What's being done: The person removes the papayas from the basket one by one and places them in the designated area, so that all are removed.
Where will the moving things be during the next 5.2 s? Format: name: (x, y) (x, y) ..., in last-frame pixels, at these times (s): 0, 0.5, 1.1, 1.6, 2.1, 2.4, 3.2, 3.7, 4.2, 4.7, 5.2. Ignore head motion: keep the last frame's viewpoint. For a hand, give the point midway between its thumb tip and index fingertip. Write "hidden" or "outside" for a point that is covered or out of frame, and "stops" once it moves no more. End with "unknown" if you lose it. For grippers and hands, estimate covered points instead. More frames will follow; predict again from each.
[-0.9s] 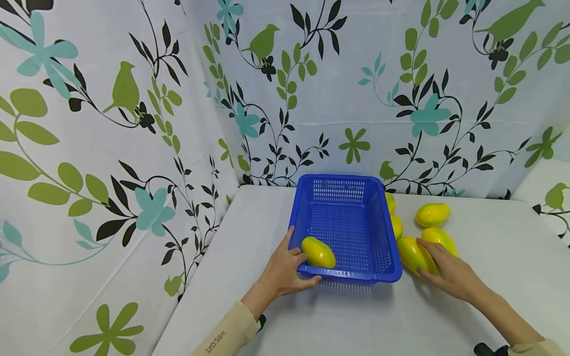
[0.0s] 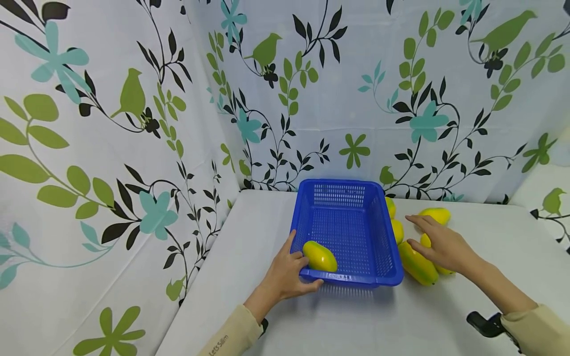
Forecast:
yellow papaya: (320, 256) (320, 256) (320, 256) (320, 256) (320, 256) (320, 256) (318, 256) (321, 254) (330, 247) (343, 245) (357, 246)
right hand: (402, 229) (391, 225) (363, 224) (337, 232) (318, 242) (312, 248) (308, 256) (311, 254) (320, 248) (332, 246) (345, 246)

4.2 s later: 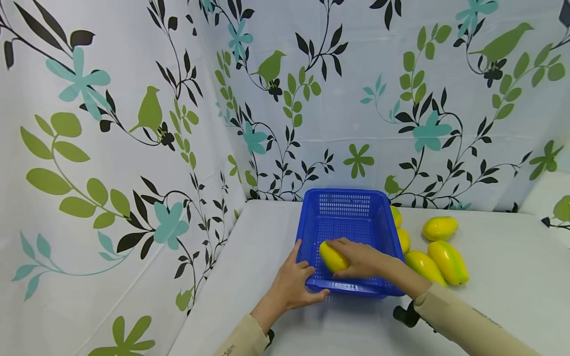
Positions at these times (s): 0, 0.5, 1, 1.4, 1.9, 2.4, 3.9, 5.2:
yellow papaya: (334, 257) (347, 256) (361, 256) (368, 253) (383, 247) (404, 246) (447, 266) (449, 282)
right hand: (324, 258) (336, 257) (349, 257) (356, 253) (371, 246) (392, 246) (434, 263) (435, 279)

